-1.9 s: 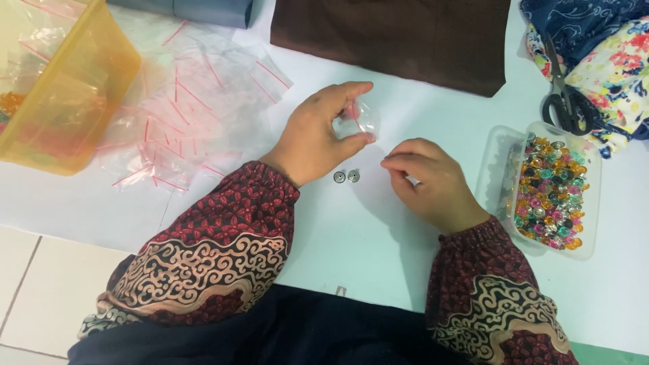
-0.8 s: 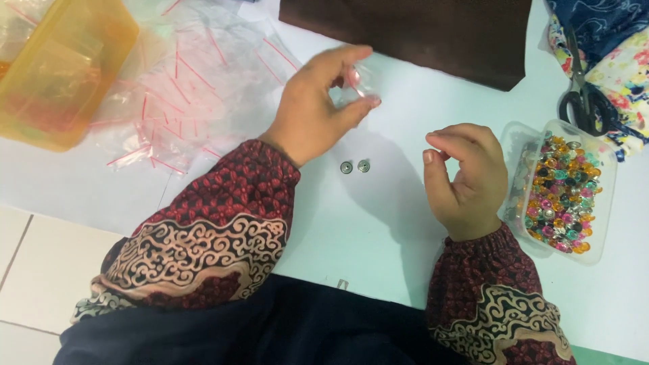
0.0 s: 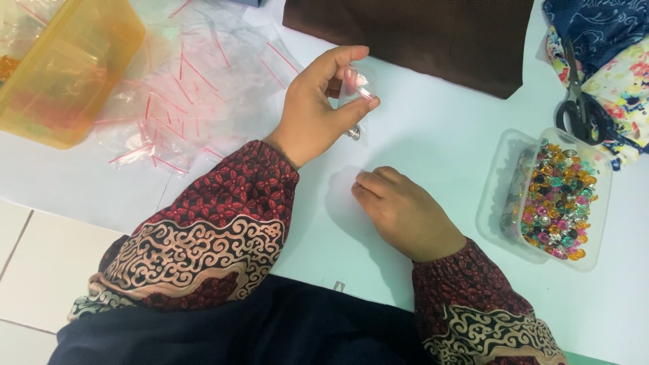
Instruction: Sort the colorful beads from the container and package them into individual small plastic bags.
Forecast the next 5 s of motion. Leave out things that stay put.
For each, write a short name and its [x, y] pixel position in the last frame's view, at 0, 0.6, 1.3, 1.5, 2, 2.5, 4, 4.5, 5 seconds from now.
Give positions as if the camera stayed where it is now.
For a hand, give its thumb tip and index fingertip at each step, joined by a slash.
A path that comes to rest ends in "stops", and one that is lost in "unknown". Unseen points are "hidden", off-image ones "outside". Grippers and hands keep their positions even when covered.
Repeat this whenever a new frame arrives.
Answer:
small clear zip bag with red seal: [356, 98] [361, 104] [386, 162] [386, 166] [363, 124] [374, 131] [406, 156] [415, 153] [421, 129]
silver bead: hidden hidden [423, 173] [384, 165] hidden hidden hidden hidden hidden
silver bead: [361, 168] [361, 168] [361, 168] [361, 168] [377, 192] hidden hidden hidden hidden
left hand: [373, 100]/[365, 56] [377, 112]/[375, 66] [392, 181]/[414, 135] [391, 184]/[415, 139] [380, 129]/[385, 85] [377, 148]/[396, 102] [387, 163]/[391, 157] [392, 179]/[399, 160] [397, 154]/[400, 144]
right hand: [375, 191]/[360, 192] [384, 187]/[375, 190] [426, 171]/[421, 178] [432, 164]/[417, 172] [376, 199]/[369, 188] [391, 180]/[381, 182] [433, 151]/[436, 146] [452, 148]/[455, 140] [417, 150]/[408, 147]

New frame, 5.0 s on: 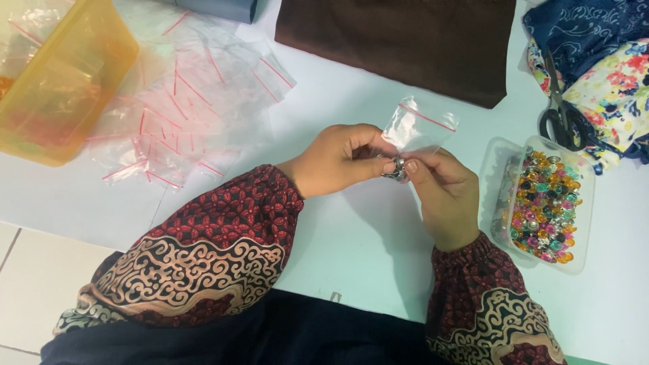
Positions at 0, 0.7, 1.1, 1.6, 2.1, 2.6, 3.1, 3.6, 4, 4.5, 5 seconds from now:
small clear zip bag with red seal: [413, 139] [402, 149] [400, 156] [399, 160] [393, 163] [390, 167] [396, 164] [397, 166] [412, 145] [413, 137] [407, 130]
left hand: [390, 163]/[393, 154] [379, 156]/[397, 152] [385, 153]/[396, 147] [384, 155]/[394, 149] [381, 162]/[393, 155] [375, 156]/[388, 155] [380, 153]/[389, 152] [389, 153]/[393, 155] [386, 174]/[395, 142] [382, 162]/[392, 141] [385, 168]/[393, 136]
right hand: [410, 159]/[401, 156] [411, 161]/[407, 155] [409, 162]/[407, 156] [403, 160]/[399, 157] [402, 161]/[397, 159] [401, 166]/[397, 165] [406, 161]/[399, 155] [389, 172]/[388, 164] [390, 171]/[401, 148] [394, 171]/[406, 144] [393, 176]/[408, 142]

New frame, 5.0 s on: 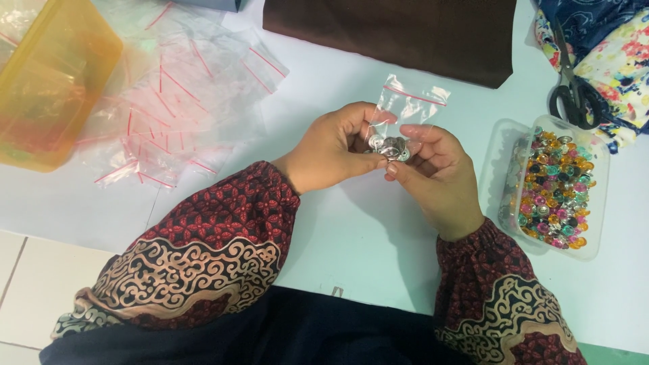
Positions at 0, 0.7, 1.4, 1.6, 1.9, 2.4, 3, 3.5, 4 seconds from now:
small clear zip bag with red seal: [404, 119] [403, 128] [407, 140] [406, 141] [406, 145] [401, 148] [399, 154] [398, 154] [392, 157]
left hand: [383, 160]/[390, 125] [382, 163]/[390, 134] [394, 154]/[398, 150] [390, 141]/[398, 144] [386, 142]/[389, 144] [384, 144]/[390, 137] [383, 151]/[393, 143] stops
right hand: [391, 168]/[406, 132] [396, 159]/[409, 130] [389, 157]/[396, 141] [396, 155]/[401, 145] [395, 151]/[399, 142] [406, 148]/[404, 147] [397, 153]/[397, 146] [400, 152]/[403, 149] [396, 154]/[401, 148]

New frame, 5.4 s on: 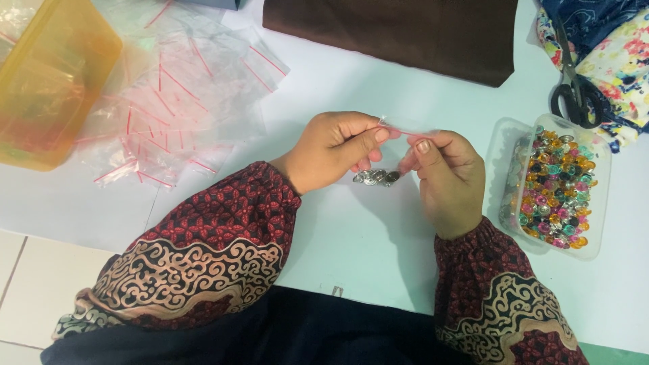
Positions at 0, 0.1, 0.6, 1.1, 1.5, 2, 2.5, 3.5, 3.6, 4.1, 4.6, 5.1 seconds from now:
left hand: [381, 134]/[389, 135] [382, 135]/[390, 134] [381, 136]/[390, 131] [381, 133]/[391, 128] [378, 134]/[388, 130] [376, 128]/[382, 128] [378, 128]/[385, 130] [386, 156]/[396, 141] [385, 155]/[393, 136] [379, 152]/[390, 136] [373, 150]/[386, 131] [358, 167]/[368, 91]
right hand: [422, 142]/[410, 144] [424, 142]/[411, 144] [421, 142]/[417, 139] [429, 140]/[424, 136] [426, 140]/[424, 139] [426, 141]/[424, 142] [425, 143]/[422, 145] [394, 156]/[397, 151] [391, 156]/[396, 151] [394, 153]/[397, 149] [396, 151]/[400, 145] [390, 162]/[402, 130]

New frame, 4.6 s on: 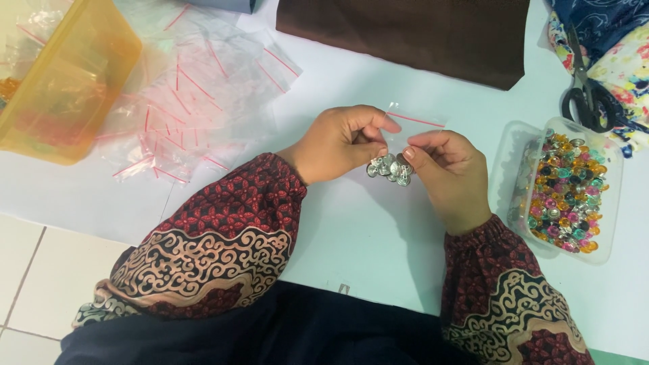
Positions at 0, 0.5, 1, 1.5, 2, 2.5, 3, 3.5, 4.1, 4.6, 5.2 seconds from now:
small clear zip bag with red seal: [404, 145] [390, 153] [383, 157] [383, 161] [377, 162] [378, 181] [360, 191] [140, 122] outside outside hidden
left hand: [382, 149]/[395, 131] [367, 166]/[378, 91] [363, 161]/[368, 173] [354, 161]/[356, 177] [361, 162]/[360, 157] [357, 166]/[366, 163] [353, 172]/[366, 162] [149, 113]/[149, 89] outside [134, 164]/[143, 155] [399, 178]/[410, 155]
right hand: [404, 150]/[409, 144] [398, 162]/[411, 130] [393, 165]/[386, 165] [417, 169]/[396, 173] [390, 154]/[387, 146] [390, 164]/[390, 156] [385, 168]/[383, 163] [184, 114]/[172, 74] outside [162, 157]/[162, 157] [412, 161]/[412, 164]

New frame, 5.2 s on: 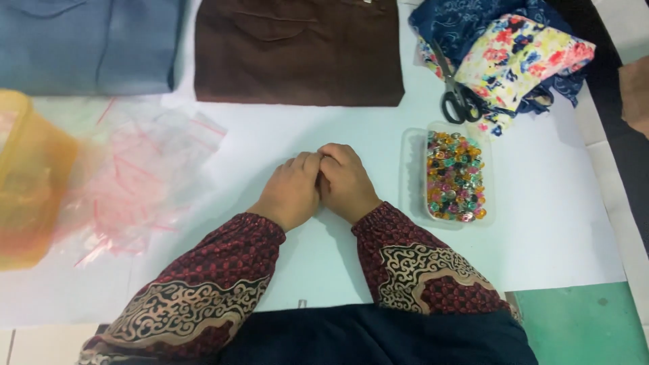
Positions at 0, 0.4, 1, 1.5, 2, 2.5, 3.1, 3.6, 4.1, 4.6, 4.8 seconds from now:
left hand: [313, 185]/[319, 164] [308, 194]/[313, 169] [320, 202]/[330, 184] [327, 201]/[335, 188] [434, 140]/[448, 140] [429, 153]/[431, 154] [427, 147]/[435, 147] [426, 148]/[434, 137] [424, 146]/[433, 145] [434, 160]/[439, 160] [435, 161]/[445, 160]
right hand: [319, 169]/[321, 170] [315, 176]/[319, 176] [401, 147]/[406, 137] [407, 152]/[404, 145] [500, 135]/[490, 130] [460, 163]/[440, 145] [487, 148]/[463, 134] [464, 149]/[443, 131] [478, 147]/[467, 140] [461, 160]/[451, 156] [466, 162]/[462, 156]

